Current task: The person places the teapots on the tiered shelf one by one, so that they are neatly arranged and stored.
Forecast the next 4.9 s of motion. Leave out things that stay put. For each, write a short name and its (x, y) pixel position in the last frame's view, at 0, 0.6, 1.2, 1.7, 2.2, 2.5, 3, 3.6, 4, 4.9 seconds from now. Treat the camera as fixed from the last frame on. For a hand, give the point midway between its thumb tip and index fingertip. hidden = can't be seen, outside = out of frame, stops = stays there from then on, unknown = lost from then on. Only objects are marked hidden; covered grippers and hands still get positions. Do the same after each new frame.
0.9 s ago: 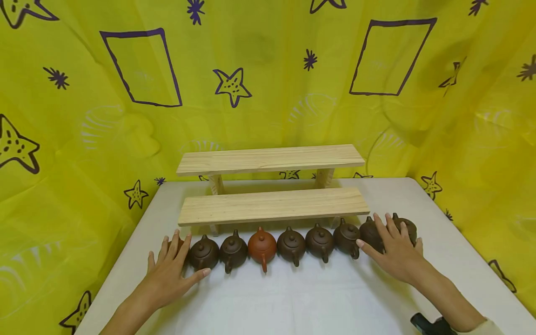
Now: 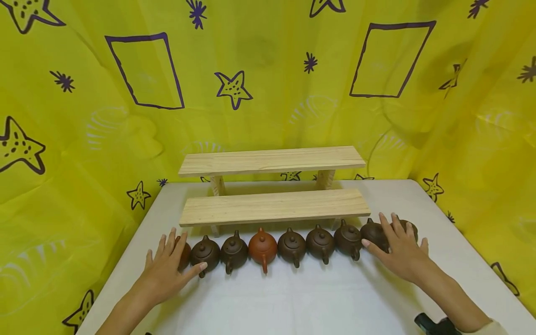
dark brown clay teapot: (407, 231) (407, 231) (407, 231) (400, 231) (401, 231) (401, 226) (400, 201) (383, 152) (360, 149) (347, 148)
left hand: (199, 248) (192, 227) (193, 221) stops
right hand: (377, 226) (398, 224) (417, 240) (413, 248) (414, 250) (415, 246) (412, 221) (392, 170) (369, 164) (356, 162)

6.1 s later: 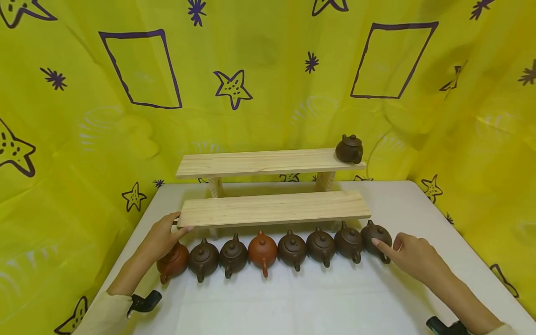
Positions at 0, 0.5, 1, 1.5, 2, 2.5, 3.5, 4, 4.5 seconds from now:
dark brown clay teapot: (376, 238) (376, 239) (376, 239) (377, 238) (385, 230) (387, 205) (331, 158) (321, 152) (323, 151)
right hand: (389, 247) (386, 260) (388, 260) (389, 259) (398, 249) (400, 228) (343, 178) (332, 167) (331, 165)

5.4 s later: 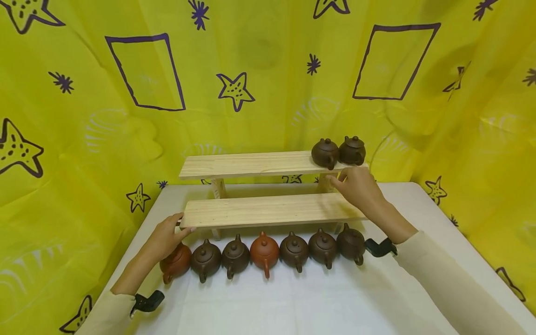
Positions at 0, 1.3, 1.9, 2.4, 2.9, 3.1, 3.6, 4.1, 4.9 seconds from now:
dark brown clay teapot: (350, 243) (351, 243) (353, 243) (354, 240) (343, 215) (332, 200) (307, 168) (301, 155) (298, 154)
right hand: (338, 183) (361, 266) (364, 264) (366, 263) (355, 238) (344, 223) (317, 188) (308, 172) (305, 170)

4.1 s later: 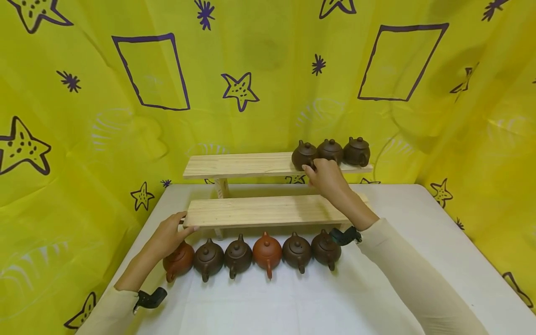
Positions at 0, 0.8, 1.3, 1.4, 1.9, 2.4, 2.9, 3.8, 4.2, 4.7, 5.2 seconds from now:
dark brown clay teapot: (326, 248) (326, 248) (326, 248) (326, 248) (326, 248) (326, 249) (326, 249) (327, 241) (317, 215) (291, 180) (277, 161)
right hand: (312, 172) (309, 170) (324, 195) (327, 206) (338, 262) (343, 271) (339, 272) (342, 265) (330, 239) (301, 201) (285, 178)

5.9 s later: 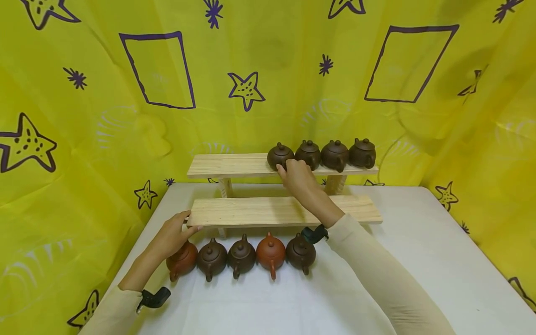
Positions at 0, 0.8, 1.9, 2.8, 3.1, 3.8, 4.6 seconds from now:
dark brown clay teapot: (300, 253) (300, 253) (300, 254) (302, 250) (300, 242) (273, 198) (252, 160)
right hand: (284, 171) (291, 189) (318, 277) (317, 275) (314, 267) (284, 222) (258, 179)

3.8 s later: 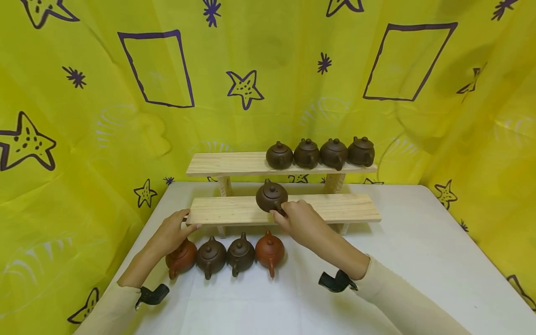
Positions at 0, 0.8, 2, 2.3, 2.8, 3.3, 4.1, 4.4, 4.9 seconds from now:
dark brown clay teapot: (271, 196) (251, 158) stops
orange-red clay teapot: (270, 250) (270, 250) (270, 250) (270, 250) (269, 252) (270, 251) (275, 258) (285, 256) (329, 219)
right hand: (282, 220) (257, 177) (253, 188) (260, 237) (282, 277) (286, 277) (292, 278) (301, 278) (343, 246)

